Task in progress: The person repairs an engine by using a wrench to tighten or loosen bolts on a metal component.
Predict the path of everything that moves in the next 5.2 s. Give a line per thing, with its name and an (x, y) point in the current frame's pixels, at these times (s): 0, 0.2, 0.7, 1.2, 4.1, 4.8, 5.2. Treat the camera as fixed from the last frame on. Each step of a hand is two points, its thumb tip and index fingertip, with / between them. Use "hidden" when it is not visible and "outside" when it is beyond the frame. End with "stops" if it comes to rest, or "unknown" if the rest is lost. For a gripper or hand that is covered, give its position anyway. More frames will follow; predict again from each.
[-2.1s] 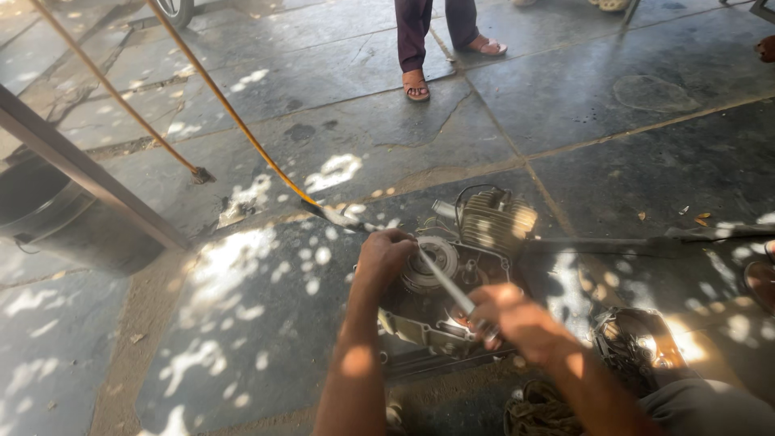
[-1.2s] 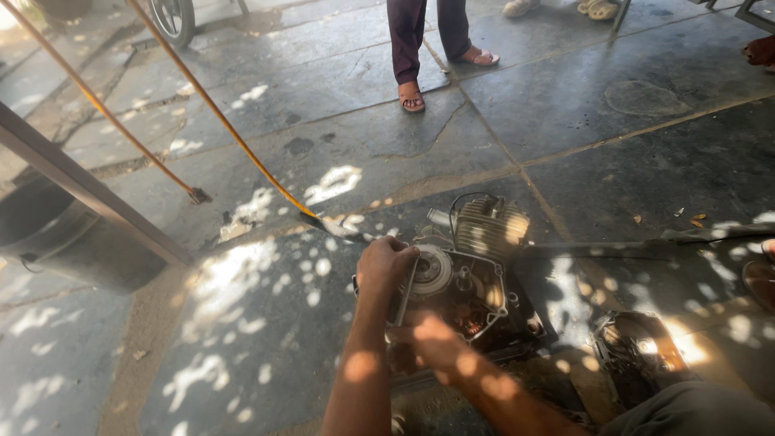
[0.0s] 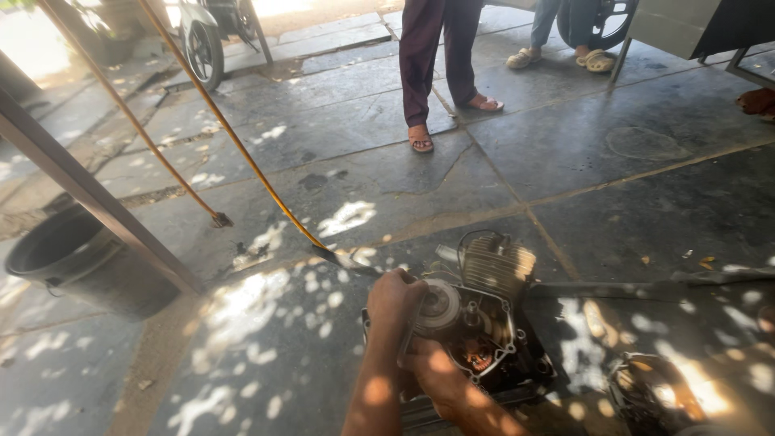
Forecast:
silver metal wrench: (404, 343) (441, 346) (479, 290) (417, 344) (495, 269) (490, 294) (474, 358)
left hand: (420, 290)/(413, 285) (420, 289)/(421, 286) (423, 287)/(417, 288) (425, 279)/(422, 284) (416, 286)/(414, 284) (430, 336)/(433, 301) (434, 346)/(446, 307)
right hand: (397, 357)/(393, 363) (491, 390)/(452, 371) (509, 285)/(500, 287) (411, 364)/(410, 371) (550, 285)/(540, 286) (508, 289)/(513, 293) (467, 356)/(474, 373)

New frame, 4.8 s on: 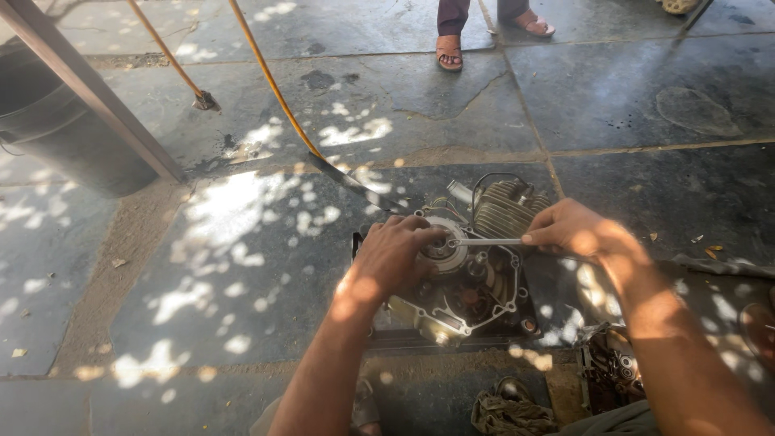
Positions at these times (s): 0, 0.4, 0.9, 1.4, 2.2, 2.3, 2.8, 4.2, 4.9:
silver metal wrench: (504, 242) (476, 305) (505, 278) (500, 269) (440, 275) (466, 303) (502, 273) (492, 258) (416, 298)
left hand: (435, 275)/(446, 239) (436, 284)/(458, 248) (437, 224)/(426, 212) (452, 251)/(414, 208) (444, 242)/(434, 232) (445, 243)/(435, 240) (447, 243)/(435, 237) (432, 233)/(424, 234) (434, 250)/(428, 243)
right hand: (525, 241)/(529, 246) (472, 303)/(470, 319) (525, 289)/(501, 276) (524, 268)/(521, 272) (488, 281)/(476, 283) (494, 287)/(483, 288) (514, 274)/(508, 286) (514, 265)/(501, 261) (429, 311)/(407, 311)

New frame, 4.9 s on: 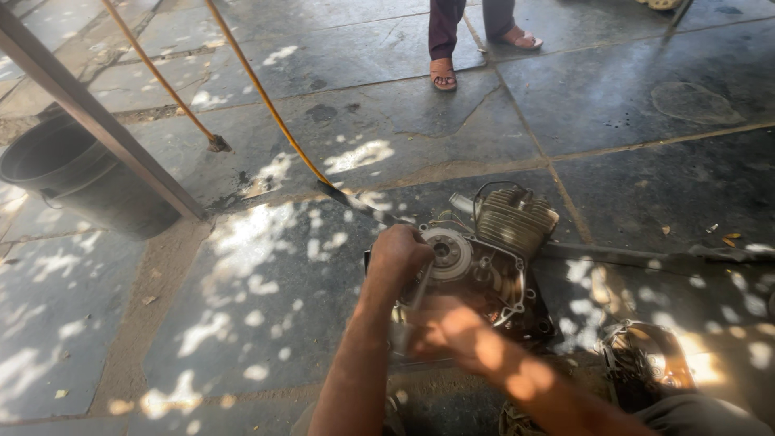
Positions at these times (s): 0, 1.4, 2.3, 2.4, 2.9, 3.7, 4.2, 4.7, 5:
silver metal wrench: (415, 303) (460, 282) (466, 278) (498, 256) (441, 298) (500, 252) (476, 282) (507, 245) (510, 251)
left hand: (429, 255)/(424, 250) (427, 238)/(427, 241) (427, 237)/(426, 236) (429, 238)/(424, 239) (434, 239)/(429, 236) (442, 229)/(432, 230) (444, 222)/(442, 223) (456, 231)/(438, 229) (459, 236)/(436, 232)
right hand: (429, 315)/(409, 317) (470, 289)/(455, 297) (483, 306)/(468, 309) (576, 308)/(528, 274) (462, 314)/(442, 321) (525, 253)/(511, 247) (502, 296)/(478, 306) (548, 251)/(539, 249) (546, 259)/(534, 263)

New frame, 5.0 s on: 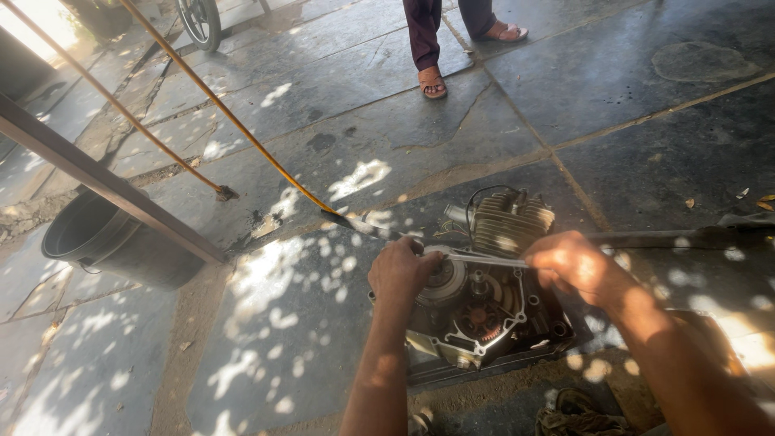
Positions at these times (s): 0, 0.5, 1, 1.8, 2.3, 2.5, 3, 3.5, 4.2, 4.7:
silver metal wrench: (496, 262) (459, 307) (501, 274) (454, 325) (492, 302) (493, 288) (497, 290) (442, 327) (480, 281) (399, 340)
left hand: (441, 256)/(420, 254) (431, 249)/(428, 243) (444, 265)/(430, 266) (446, 270)/(422, 268) (436, 270)/(431, 269) (438, 276)/(431, 273) (438, 278)/(430, 271) (427, 267)/(427, 267) (421, 278)/(416, 275) (423, 280)/(418, 276)
right hand: (533, 265)/(524, 269) (454, 324)/(444, 331) (530, 271)/(525, 272) (497, 349)/(467, 343) (501, 308)/(490, 314) (544, 289)/(517, 275) (526, 284)/(513, 286) (436, 344)/(433, 340) (521, 242)/(512, 248) (389, 331)/(380, 345)

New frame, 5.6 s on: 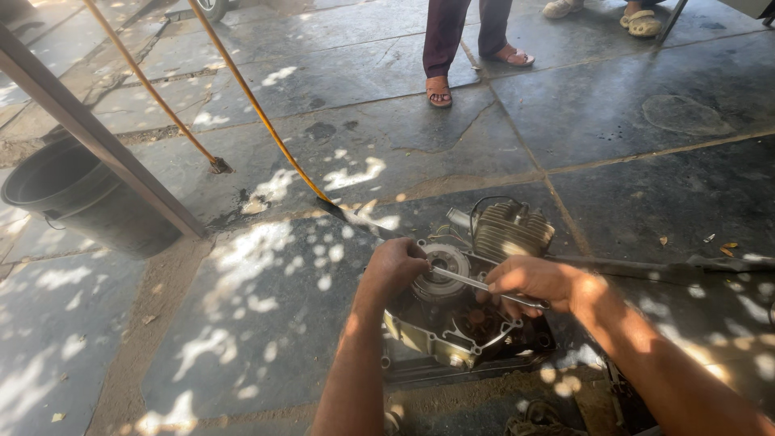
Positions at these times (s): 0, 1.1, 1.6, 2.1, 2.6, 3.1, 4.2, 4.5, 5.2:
silver metal wrench: (484, 287) (460, 292) (477, 248) (417, 280) (484, 293) (476, 272) (480, 274) (431, 334) (483, 275)
left hand: (425, 266)/(422, 261) (420, 253)/(418, 252) (425, 259)/(417, 258) (412, 252)/(408, 251) (415, 257)/(408, 259) (421, 262)/(413, 262) (422, 277)/(417, 273) stops
right hand: (495, 288)/(483, 301) (482, 303)/(453, 283) (522, 240)/(513, 232) (555, 338)/(544, 330) (530, 305)/(521, 297) (513, 273)/(504, 278) (510, 267)/(507, 261) (449, 344)/(431, 349) (512, 268)/(497, 264)

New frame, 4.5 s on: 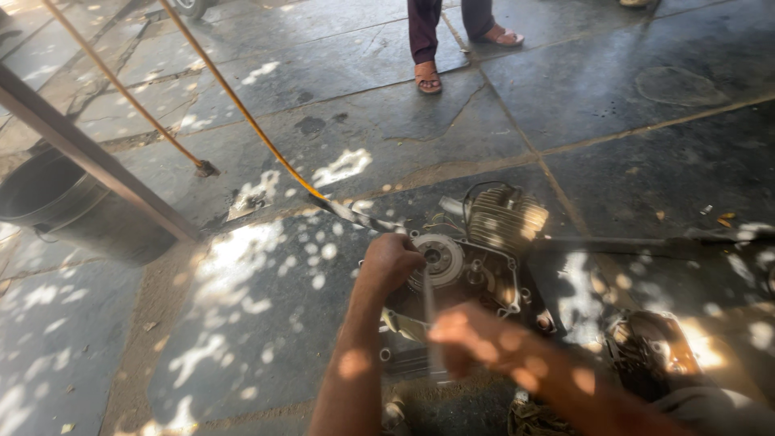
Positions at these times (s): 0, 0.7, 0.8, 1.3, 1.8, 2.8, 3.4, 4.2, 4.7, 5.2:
silver metal wrench: (431, 320) (480, 258) (481, 251) (478, 287) (471, 298) (489, 252) (450, 311) (471, 305) (504, 277) (502, 255)
left hand: (423, 260)/(417, 259) (423, 259)/(415, 256) (423, 258)/(415, 256) (423, 261)/(417, 258) (426, 250)/(425, 246) (439, 264)/(421, 259) (432, 251)/(433, 247) (438, 258)/(423, 257) (433, 234)/(422, 234) (441, 247)/(414, 234)
right hand: (449, 328)/(432, 334) (508, 249)/(494, 246) (507, 238)/(501, 236) (487, 287)/(478, 296) (479, 299)/(467, 300) (512, 248)/(515, 250) (463, 312)/(450, 318) (480, 298)/(478, 303) (504, 275)/(488, 272) (500, 252)/(508, 272)

